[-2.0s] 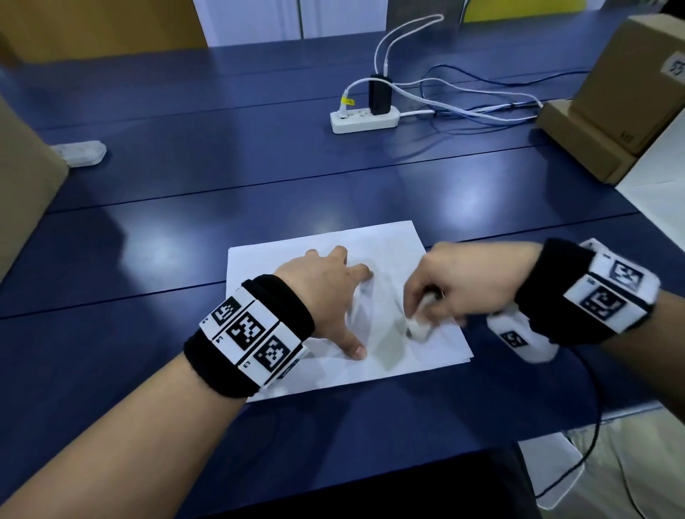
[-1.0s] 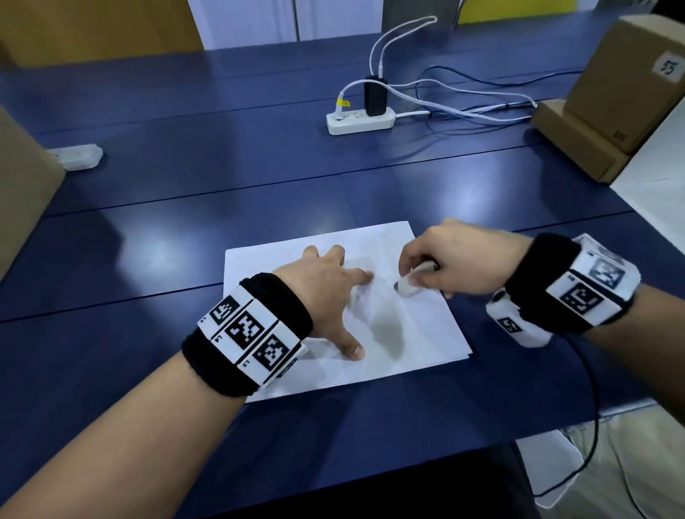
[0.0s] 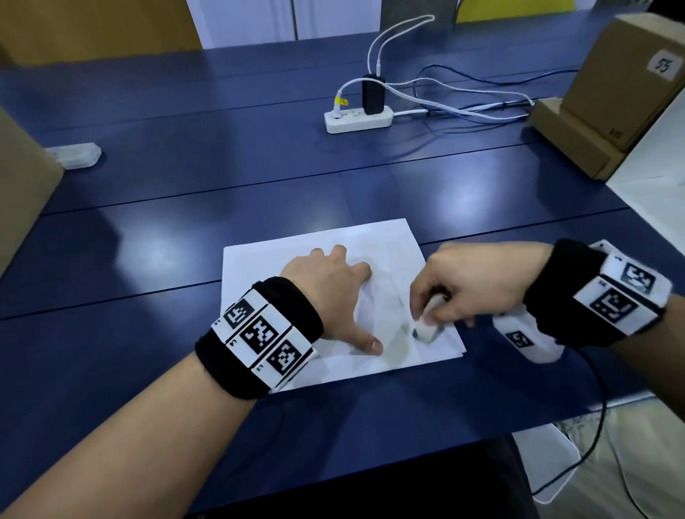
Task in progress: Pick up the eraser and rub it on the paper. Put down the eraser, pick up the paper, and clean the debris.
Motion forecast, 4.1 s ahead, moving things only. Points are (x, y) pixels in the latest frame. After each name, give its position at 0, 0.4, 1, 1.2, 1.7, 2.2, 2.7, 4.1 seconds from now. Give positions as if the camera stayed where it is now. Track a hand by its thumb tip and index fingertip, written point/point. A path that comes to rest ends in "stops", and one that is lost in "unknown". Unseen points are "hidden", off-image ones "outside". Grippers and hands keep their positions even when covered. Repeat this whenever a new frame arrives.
white eraser: (429, 320) (418, 307) (434, 332) (415, 279) (425, 289) (437, 329) (482, 251) hidden
left hand: (386, 352)/(363, 279) (393, 354)/(363, 282) (398, 355)/(361, 284) (397, 353)/(362, 283) (396, 354)/(362, 283) (396, 354)/(362, 281) (374, 329)/(336, 255) (305, 320)/(241, 310)
right hand: (426, 315)/(420, 319) (418, 301)/(408, 304) (431, 324)/(421, 329) (413, 279)/(407, 282) (422, 287)/(420, 288) (437, 329)/(429, 330) (489, 252)/(492, 248) (409, 277)/(411, 273)

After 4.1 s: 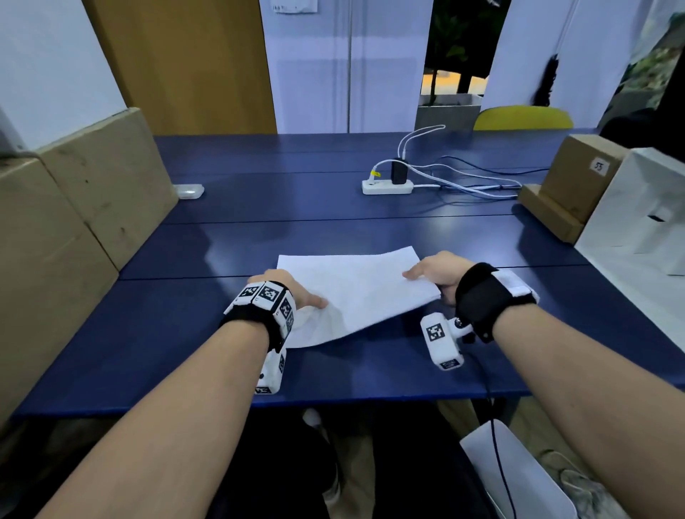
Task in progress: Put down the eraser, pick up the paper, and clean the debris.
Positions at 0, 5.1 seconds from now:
white sheet of paper: (353, 293) (493, 450)
left hand: (331, 303)/(287, 295) (473, 427)/(456, 429)
right hand: (408, 283)/(410, 283) (514, 436)/(517, 461)

